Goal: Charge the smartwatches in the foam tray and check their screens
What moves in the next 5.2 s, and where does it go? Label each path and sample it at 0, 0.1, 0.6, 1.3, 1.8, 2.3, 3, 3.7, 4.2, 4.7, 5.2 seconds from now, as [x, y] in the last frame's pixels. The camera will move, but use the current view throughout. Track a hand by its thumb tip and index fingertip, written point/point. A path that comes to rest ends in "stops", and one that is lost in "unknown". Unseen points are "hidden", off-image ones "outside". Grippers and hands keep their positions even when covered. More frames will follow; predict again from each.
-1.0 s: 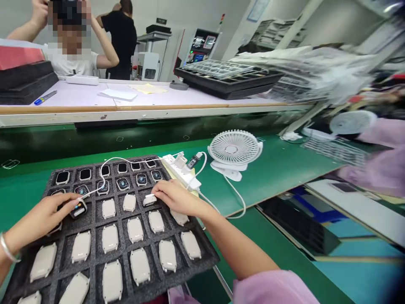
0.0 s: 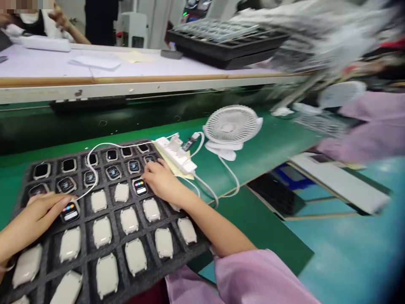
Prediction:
black foam tray: [111, 220] [111, 220] [111, 220] [111, 220] [111, 220] [111, 220] [111, 220] [107, 199] stops
white charging cable: [96, 146] [95, 148] [94, 150] [86, 154] [97, 152] [101, 150] [100, 150] [93, 167] [91, 162] stops
white charging cable: [191, 184] [190, 186] [184, 189] [173, 190] [175, 191] [174, 192] [175, 189] [183, 224] [206, 216] [204, 210] [202, 208]
smartwatch: [69, 211] [68, 213] [70, 212] [69, 214] hidden hidden hidden [68, 196] stops
smartwatch: [99, 200] [99, 200] [99, 200] [99, 200] [99, 203] [99, 205] [97, 205] [95, 186] stops
smartwatch: [121, 193] [121, 193] [121, 193] [121, 195] [122, 196] [122, 196] [116, 179] stops
smartwatch: [140, 187] [139, 187] [134, 172] stops
smartwatch: [27, 264] [27, 264] [27, 264] [27, 264] [27, 264] [27, 264] [27, 264] [30, 244] [33, 232] [24, 243] [31, 241]
smartwatch: [175, 206] [175, 206] [175, 206] [175, 206] [175, 206] [175, 206] [175, 206] [175, 206] [163, 184] stops
left hand: [67, 205]/[74, 203] [70, 202]/[76, 202] [72, 200]/[78, 205] [69, 195]/[72, 197] [102, 206]/[102, 203] [97, 194]/[98, 203] [95, 192]/[95, 195] [29, 249]/[32, 253] [35, 237]/[42, 223] [26, 233]/[36, 229] [29, 230]/[35, 229]
right hand: [146, 178]/[142, 184] [146, 178]/[142, 184] [135, 181]/[135, 184] [127, 186]/[125, 190] [127, 187]/[125, 190] [127, 188]/[125, 190] [129, 181]/[128, 185] [145, 269]/[135, 282] [174, 183]/[171, 185] [169, 176]/[166, 179] [169, 174]/[164, 178]

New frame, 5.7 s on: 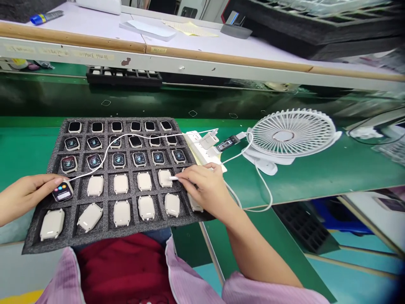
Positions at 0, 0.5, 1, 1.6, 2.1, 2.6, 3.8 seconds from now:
white charging cable: [120, 136] [117, 137] [126, 137] [125, 131] [122, 132] [123, 129] [136, 123]
white charging cable: [234, 194] [224, 194] [227, 192] [216, 200] [209, 192] [208, 191] [219, 221]
left hand: [68, 181]/[67, 182] [65, 178]/[64, 182] [97, 192]/[101, 187] [95, 182]/[99, 183] [98, 178]/[95, 189] [99, 171]/[98, 173] [122, 173]/[122, 181]
right hand: [182, 175]/[176, 177] [176, 173]/[172, 176] [173, 172]/[171, 176] [165, 172]/[162, 177] [155, 174]/[151, 178] [154, 175]/[148, 176] [210, 195]/[201, 194]

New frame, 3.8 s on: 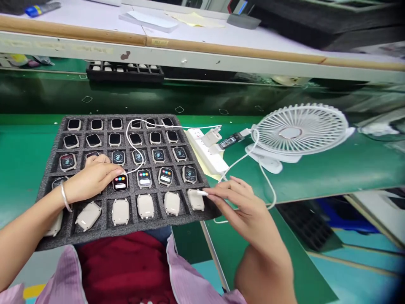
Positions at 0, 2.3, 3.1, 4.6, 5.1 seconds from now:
white charging cable: [136, 120] hidden [125, 155] [125, 151] [126, 151]
white charging cable: [221, 221] [237, 203] [223, 194] [214, 206] [215, 205]
right hand: [213, 195]/[203, 193] [190, 210]/[184, 212] [181, 198]/[178, 200] [158, 197]/[153, 203] [158, 198]/[153, 202]

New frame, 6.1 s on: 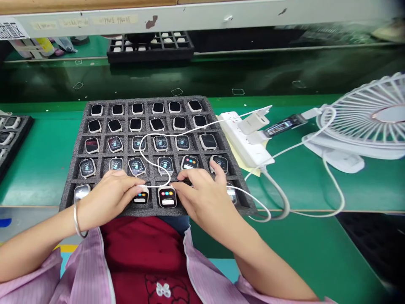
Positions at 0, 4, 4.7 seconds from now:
white charging cable: [152, 135] [264, 107] [264, 107]
white charging cable: [252, 198] hidden [293, 169]
smartwatch: hidden [100, 118] [100, 108]
smartwatch: [230, 195] [75, 117] [71, 103]
left hand: [142, 187]/[145, 189] [81, 124]/[76, 118] [84, 111]/[81, 110]

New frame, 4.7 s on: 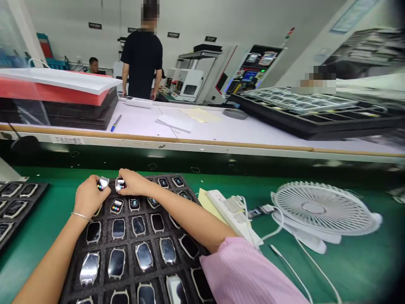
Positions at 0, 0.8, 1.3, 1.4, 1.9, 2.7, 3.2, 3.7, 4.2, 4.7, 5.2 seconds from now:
smartwatch: [120, 183] [153, 195] [151, 198] [151, 197] [151, 199] [152, 199] [152, 199] [152, 199] [152, 199] [152, 197] [154, 196]
smartwatch: [103, 183] [137, 198] [136, 199] [136, 199] [136, 200] [135, 200] [136, 200] [135, 199] [136, 200] [136, 198] [140, 198]
left hand: [108, 186]/[103, 182] [144, 202]/[142, 193] [143, 201]/[139, 190] [143, 202]/[140, 190] [142, 202]/[140, 193] [142, 202]/[140, 192] [143, 202]/[140, 192] [143, 202]/[140, 192] [143, 202]/[140, 192] [146, 199]/[139, 190] [141, 191]/[139, 189]
right hand: [119, 194]/[119, 182] [156, 193]/[147, 187] [156, 197]/[145, 190] [157, 197]/[146, 189] [158, 198]/[148, 190] [158, 198]/[148, 191] [159, 198]/[148, 191] [159, 198]/[148, 191] [159, 199]/[148, 191] [158, 195]/[147, 188] [157, 191]/[150, 188]

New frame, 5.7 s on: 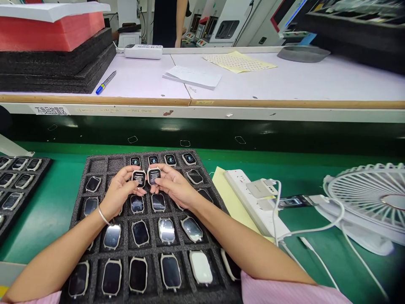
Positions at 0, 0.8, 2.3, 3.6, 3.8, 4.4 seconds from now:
smartwatch: [154, 177] [154, 177] [155, 178] [214, 267] hidden [163, 170]
smartwatch: [139, 178] [138, 179] [141, 180] [149, 235] [152, 256] [143, 171]

